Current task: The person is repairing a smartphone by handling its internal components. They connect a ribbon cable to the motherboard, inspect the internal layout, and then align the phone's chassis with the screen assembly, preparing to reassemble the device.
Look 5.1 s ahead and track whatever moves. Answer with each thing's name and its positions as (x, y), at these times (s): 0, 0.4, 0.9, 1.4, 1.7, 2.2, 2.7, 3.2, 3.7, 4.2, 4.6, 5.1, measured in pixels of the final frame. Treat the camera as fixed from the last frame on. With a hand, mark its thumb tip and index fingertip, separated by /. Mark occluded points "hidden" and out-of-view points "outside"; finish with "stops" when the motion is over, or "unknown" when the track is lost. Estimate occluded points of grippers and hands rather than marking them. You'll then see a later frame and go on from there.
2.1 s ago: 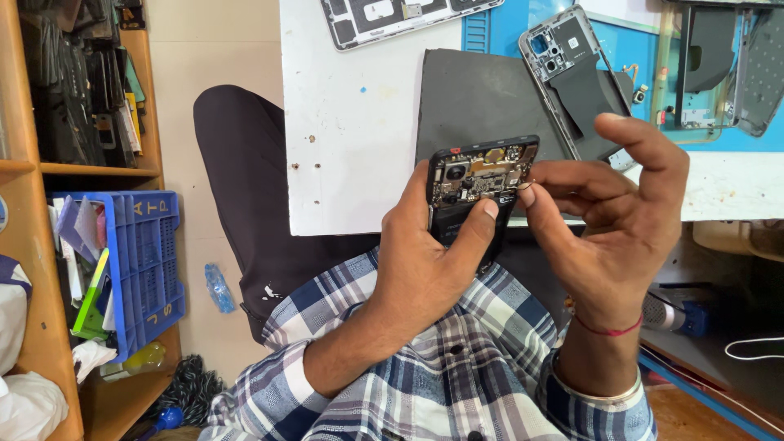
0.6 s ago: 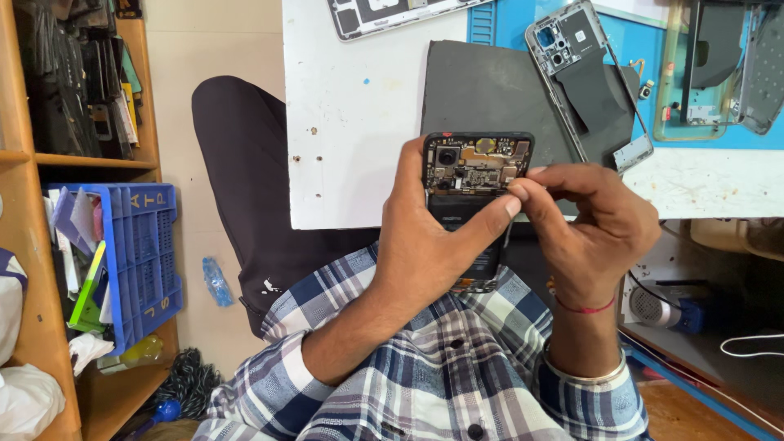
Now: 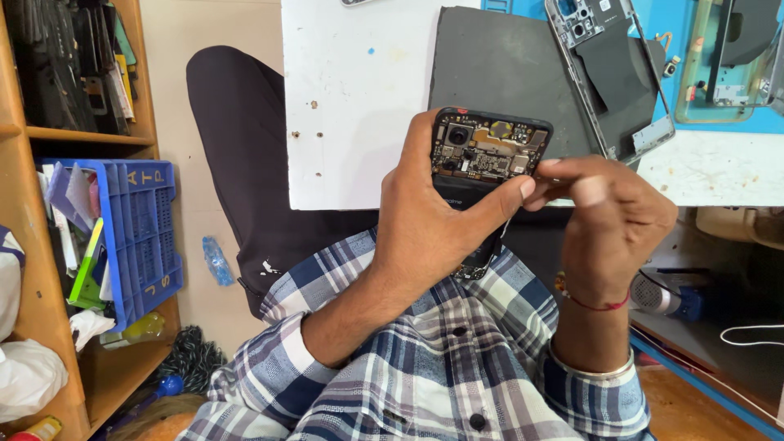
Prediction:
opened smartphone with exposed motherboard and battery: (478, 191) (478, 190) (474, 189) (473, 186) (471, 185) (468, 188) (462, 190) (464, 189) stops
left hand: (523, 184)/(472, 121) (513, 190)/(469, 111) (509, 187)/(465, 111) (510, 189)/(459, 105) (510, 186)/(458, 105) (503, 186)/(459, 119) (503, 173)/(469, 133) (509, 171)/(464, 130) (510, 175)/(466, 122) stops
right hand: (582, 174)/(558, 170) (532, 172)/(540, 158) (520, 171)/(536, 159) (527, 167)/(538, 160) (518, 166)/(531, 155) (509, 171)/(526, 149) (519, 194)/(546, 136) (514, 165)/(555, 118) (521, 161)/(559, 127) (524, 167)/(570, 116) (521, 167)/(576, 119) (516, 163)/(579, 123)

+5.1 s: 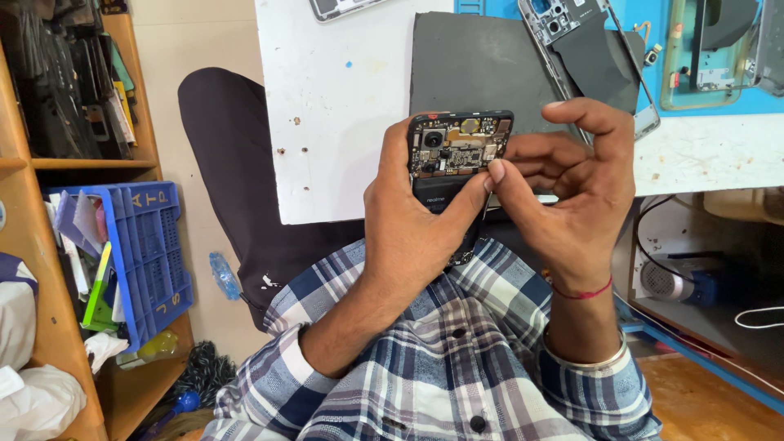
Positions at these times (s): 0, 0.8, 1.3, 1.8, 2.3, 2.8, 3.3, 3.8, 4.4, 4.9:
opened smartphone with exposed motherboard and battery: (452, 187) (454, 186) (454, 185) (453, 186) (450, 192) (450, 190) (446, 191) (442, 191) (429, 198) (438, 196)
left hand: (490, 172)/(442, 125) (491, 176)/(442, 118) (487, 175)/(440, 123) (488, 173)/(441, 126) (486, 168)/(447, 131) (483, 165)/(442, 128) (482, 164)/(442, 133) (479, 164)/(442, 138) (475, 172)/(406, 125) (473, 169)/(437, 142)
right hand: (498, 163)/(556, 119) (508, 155)/(551, 118) (506, 152)/(551, 124) (503, 152)/(555, 120) (511, 167)/(561, 129) (504, 161)/(565, 129) (501, 160)/(564, 125) (499, 163)/(555, 127) (486, 200)/(550, 165) (494, 169)/(567, 128)

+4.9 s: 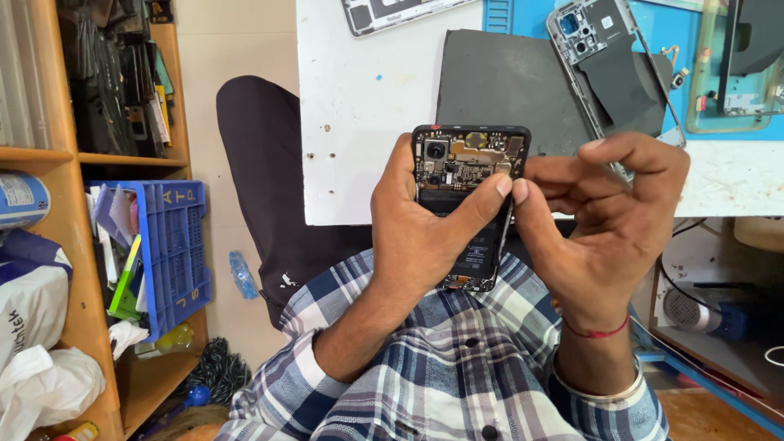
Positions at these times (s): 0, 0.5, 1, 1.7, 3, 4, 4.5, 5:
opened smartphone with exposed motherboard and battery: (466, 206) (471, 204) (478, 207) (482, 209) (477, 209) (474, 202) (480, 202) (482, 204)
right hand: (522, 182)/(597, 147) (528, 174)/(601, 135) (543, 170)/(609, 136) (541, 169)/(605, 136) (541, 166)/(595, 129) (518, 162)/(534, 146) (532, 168)/(554, 156) (536, 166)/(585, 147)

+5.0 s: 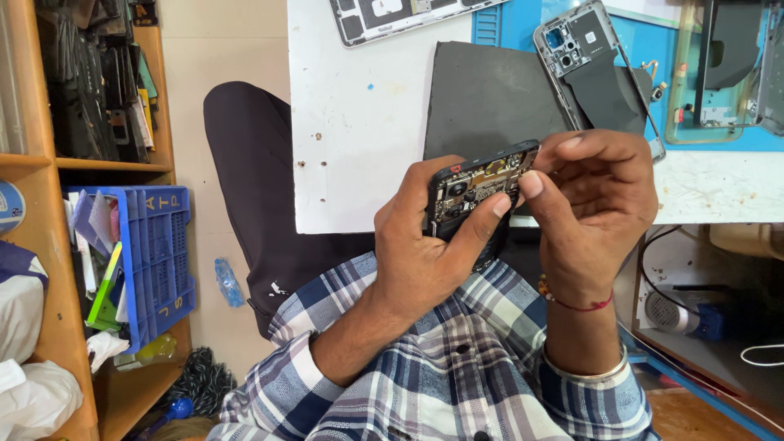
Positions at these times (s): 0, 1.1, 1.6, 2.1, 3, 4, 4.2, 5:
opened smartphone with exposed motherboard and battery: (474, 211) (481, 214) (479, 217) (477, 216) (483, 238) (497, 239) (490, 238) (485, 237)
left hand: (501, 202)/(470, 168) (504, 214)/(468, 181) (502, 216)/(470, 183) (500, 217)/(465, 186) (502, 197)/(462, 113) (512, 217)/(494, 163) (506, 216)/(488, 161) (509, 213)/(486, 162)
right hand: (526, 174)/(573, 156) (534, 192)/(580, 183) (537, 188)/(582, 183) (538, 189)/(586, 192) (513, 231)/(545, 205) (519, 236)/(552, 208) (515, 230)/(547, 209) (512, 233)/(544, 205)

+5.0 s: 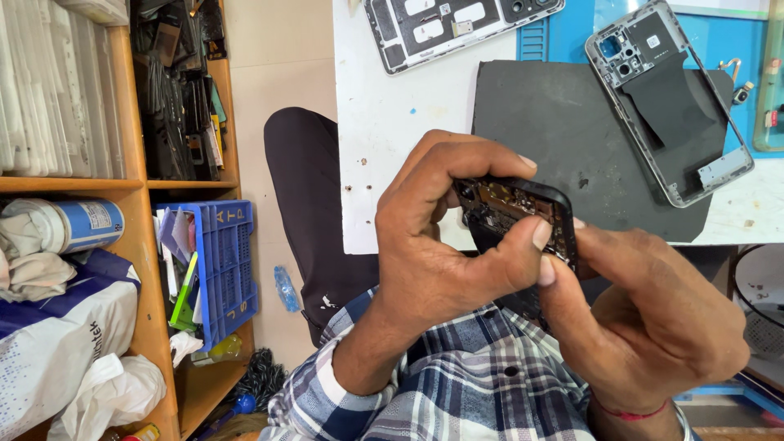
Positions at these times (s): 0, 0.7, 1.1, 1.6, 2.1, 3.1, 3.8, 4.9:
opened smartphone with exposed motherboard and battery: (518, 251) (512, 248) (501, 256) (501, 215) (508, 205) (512, 204) (512, 204) (519, 201)
gray phone chassis frame with black film: (669, 104) (669, 104) (669, 104) (653, 104) (654, 106) (621, 112) (621, 104) (596, 84)
left hand: (541, 227)/(515, 176) (535, 214)/(510, 181) (497, 205)/(510, 189) (486, 177)/(522, 179) (433, 154)/(514, 156) (449, 174)/(511, 181) (453, 177)/(515, 176) (484, 190)/(531, 203)
right hand: (550, 246)/(583, 217) (545, 249)/(577, 216) (544, 222)/(537, 189) (660, 156)/(734, 99) (629, 182)/(722, 127) (595, 180)/(681, 136) (595, 177)/(681, 130) (520, 185)/(545, 149)

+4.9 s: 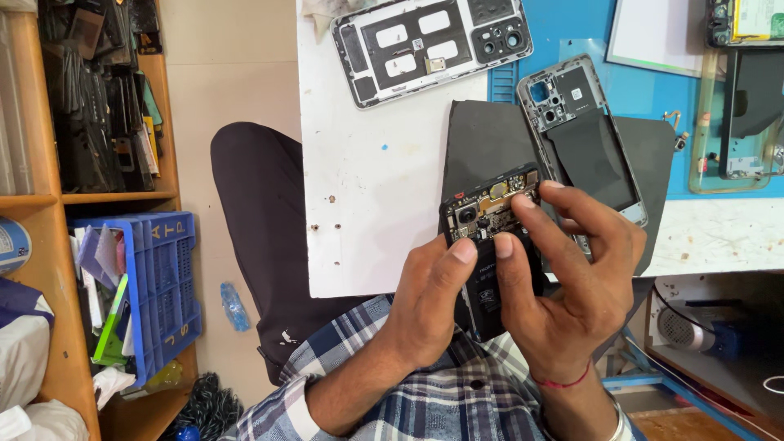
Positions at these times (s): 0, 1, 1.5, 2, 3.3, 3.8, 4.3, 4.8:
opened smartphone with exposed motherboard and battery: (495, 252) (484, 263) (486, 264) (482, 257) (463, 242) (460, 239) (466, 243) (467, 240)
gray phone chassis frame with black film: (582, 147) (582, 147) (582, 147) (582, 147) (584, 185) (524, 209) (481, 243) (490, 229)
left hand: (461, 242)/(503, 249) (514, 244)/(518, 237) (519, 247)/(523, 234) (502, 226)/(509, 222) (469, 195)/(480, 186) (410, 180)/(468, 172) (376, 185)/(447, 157) (374, 185)/(448, 154)
right hand: (496, 236)/(522, 204) (535, 227)/(610, 210) (539, 219)/(616, 201) (584, 224)/(649, 191) (554, 239)/(646, 183) (511, 291)/(591, 237) (474, 312)/(564, 266) (480, 300)/(572, 247)

